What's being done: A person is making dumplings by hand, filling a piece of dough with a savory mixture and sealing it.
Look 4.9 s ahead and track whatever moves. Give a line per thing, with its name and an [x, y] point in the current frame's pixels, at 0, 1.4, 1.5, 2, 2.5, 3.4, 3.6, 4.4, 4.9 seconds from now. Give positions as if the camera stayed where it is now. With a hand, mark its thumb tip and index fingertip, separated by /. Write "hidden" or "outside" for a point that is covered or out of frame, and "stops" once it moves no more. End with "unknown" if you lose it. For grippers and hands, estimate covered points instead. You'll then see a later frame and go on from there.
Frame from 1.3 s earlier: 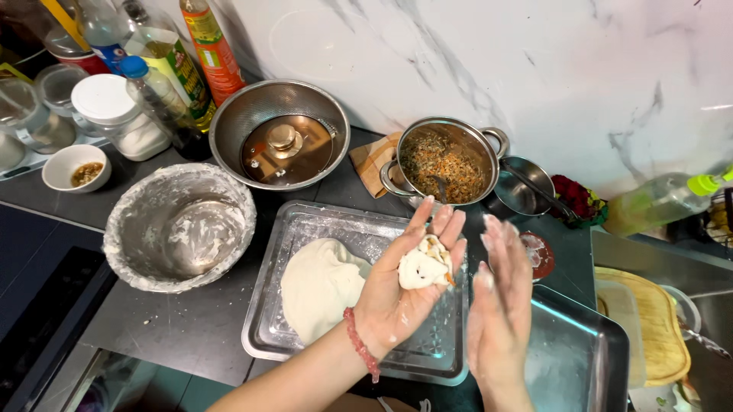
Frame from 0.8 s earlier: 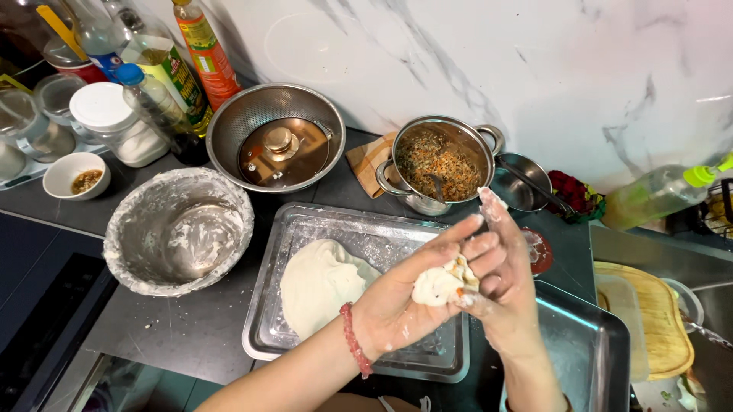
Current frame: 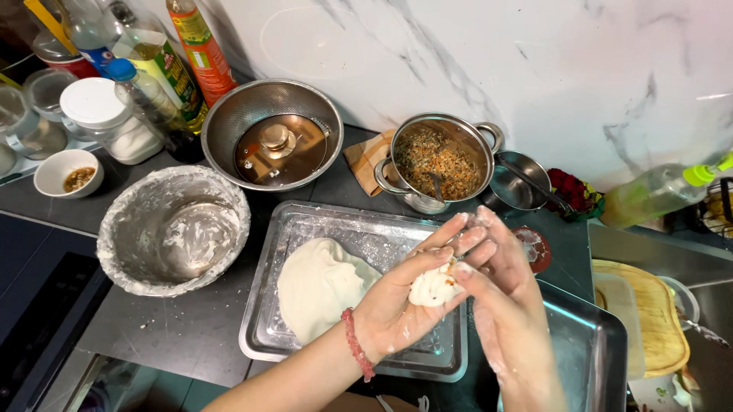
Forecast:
white filled dough dumpling: [436, 284] [431, 277] [430, 276] [396, 268] [396, 272] [412, 276] [419, 280] [422, 289] [419, 289]
left hand: [448, 254]/[464, 221] [408, 221]/[460, 217] [407, 221]/[455, 217] [375, 222]/[413, 211] [378, 228]/[412, 218] [375, 225]/[436, 211] [409, 236]/[436, 215] [391, 229]/[435, 211] [392, 235]/[422, 219]
right hand: [461, 273]/[485, 212] [476, 266]/[475, 254] [490, 263]/[496, 242] [467, 295]/[462, 289] [468, 325]/[478, 290] [439, 298]/[440, 272] [438, 296]/[445, 270] [421, 274]/[424, 267] [420, 278]/[428, 259]

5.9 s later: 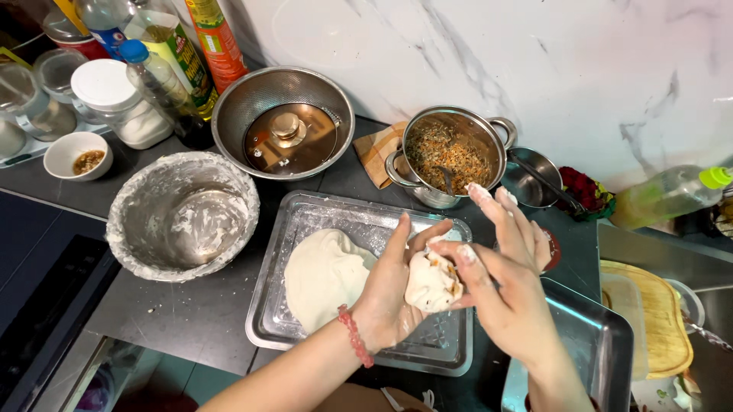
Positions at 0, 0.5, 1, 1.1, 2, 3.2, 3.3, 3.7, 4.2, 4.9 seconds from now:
white filled dough dumpling: [433, 282] [435, 291] [434, 293] [433, 294] [427, 280] [428, 255] [425, 253] [435, 256] [424, 258] [432, 262]
left hand: [404, 216]/[451, 220] [410, 221]/[458, 233] [412, 219]/[463, 238] [411, 219]/[461, 247] [428, 222]/[476, 231] [400, 201]/[441, 191] [398, 203]/[436, 193] [408, 204]/[439, 194] [405, 206]/[429, 192] [407, 210]/[433, 198]
right hand: [466, 253]/[433, 245] [494, 262]/[448, 277] [444, 270]/[441, 252] [481, 247]/[456, 226] [440, 292]/[435, 285] [438, 305]/[476, 237] [415, 289]/[457, 263] [434, 279]/[451, 270] [441, 281]/[433, 261] [450, 278]/[452, 256]

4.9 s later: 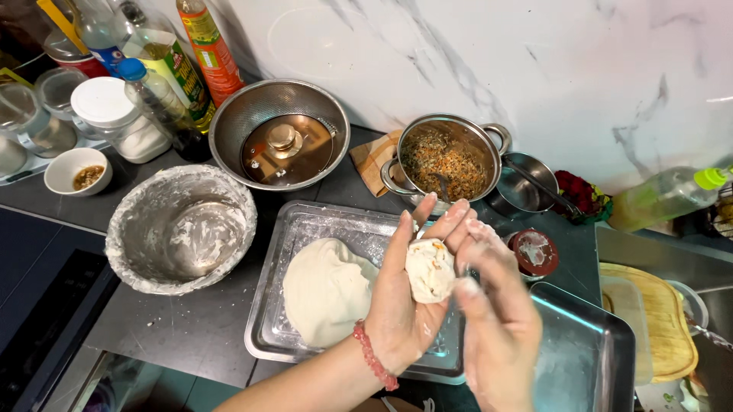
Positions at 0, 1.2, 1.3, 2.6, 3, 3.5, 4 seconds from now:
white filled dough dumpling: [429, 270] [434, 272] [431, 274] [445, 294] [443, 295] [435, 282] [438, 281]
left hand: [404, 219]/[430, 206] [408, 217]/[434, 199] [410, 219]/[435, 198] [437, 222]/[483, 220] [418, 215]/[475, 222] [440, 232]/[451, 226] [441, 231]/[459, 223]
right hand: [447, 286]/[448, 264] [488, 269]/[484, 235] [462, 269]/[486, 225] [445, 304]/[478, 242] [474, 306]/[513, 228] [467, 282]/[495, 241] [445, 298]/[477, 271]

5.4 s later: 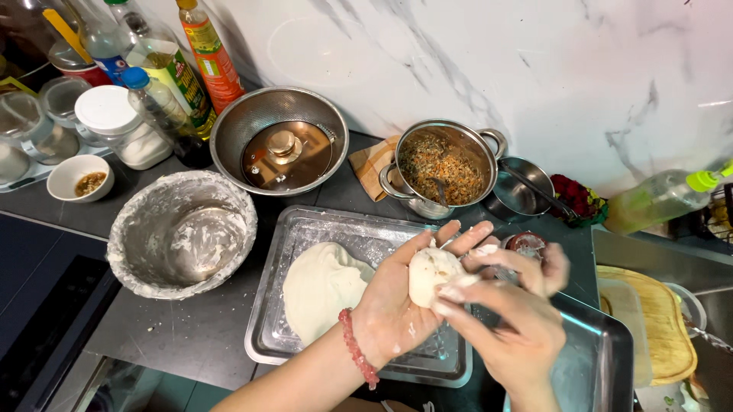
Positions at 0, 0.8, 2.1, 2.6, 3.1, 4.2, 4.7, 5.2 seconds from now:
white filled dough dumpling: [435, 277] [419, 261] [427, 260] [423, 260] [416, 258] [438, 276] [439, 289] [453, 273]
left hand: [434, 233]/[454, 225] [402, 222]/[422, 206] [387, 212]/[423, 195] [386, 213]/[418, 200] [380, 213]/[408, 199] [416, 215]/[453, 211] [437, 232]/[469, 221] [415, 220]/[414, 204]
right hand: [440, 302]/[459, 294] [449, 326]/[441, 290] [437, 292]/[442, 284] [442, 282]/[456, 275] [423, 289]/[444, 279] [440, 313]/[457, 292] [443, 320]/[467, 305] [474, 262]/[482, 223]

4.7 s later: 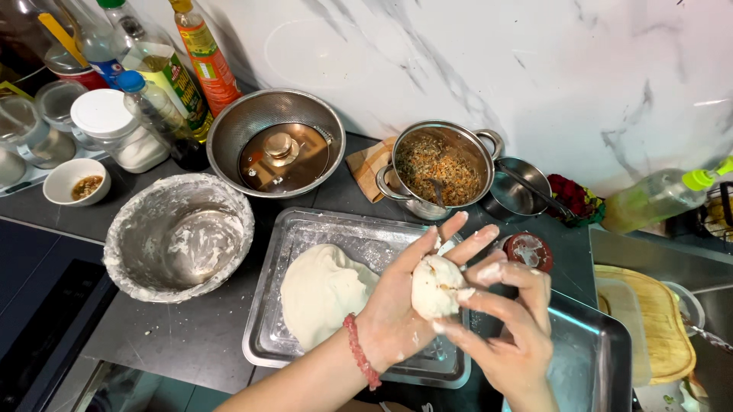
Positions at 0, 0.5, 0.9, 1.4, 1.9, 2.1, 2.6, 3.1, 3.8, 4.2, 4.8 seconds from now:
white filled dough dumpling: [438, 287] [451, 271] [452, 267] [450, 265] [453, 256] [443, 255] [437, 259] [450, 257] [407, 253] [407, 257] [406, 261]
left hand: [435, 230]/[466, 219] [412, 219]/[412, 203] [383, 217]/[401, 214] [471, 276]/[466, 210] [461, 283]/[471, 255] [448, 261]/[440, 211] [440, 267]/[441, 234] [453, 284]/[458, 229] [405, 212]/[431, 223] [417, 227]/[423, 225] [386, 211]/[426, 208]
right hand: [441, 318]/[466, 303] [472, 260]/[479, 221] [475, 250]/[469, 238] [482, 259]/[445, 232] [526, 247]/[464, 231] [485, 256]/[454, 232] [484, 256]/[444, 242] [455, 261]/[450, 237] [440, 273]/[445, 242] [412, 268]/[436, 241] [411, 274]/[416, 258]

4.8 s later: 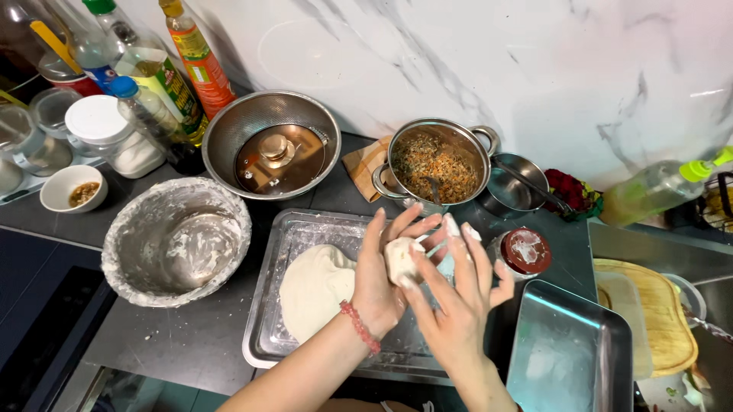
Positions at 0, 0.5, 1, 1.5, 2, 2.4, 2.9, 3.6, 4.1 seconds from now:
white filled dough dumpling: [403, 261] [416, 261] [421, 268] [415, 263] [379, 263] [370, 267] [396, 263] [414, 263] [428, 273]
left hand: [382, 211]/[422, 207] [396, 209]/[427, 206] [403, 220]/[435, 217] [397, 215]/[423, 217] [360, 222]/[383, 218] [352, 228]/[374, 224] [380, 223]/[402, 219] [396, 216]/[426, 212] [409, 210]/[450, 212]
right hand: [408, 273]/[413, 258] [426, 264]/[426, 251] [427, 269]/[432, 262] [502, 297]/[490, 245] [417, 279]/[437, 249] [489, 263]/[466, 256] [427, 310]/[414, 281] [413, 284]/[426, 259] [439, 287]/[430, 261]

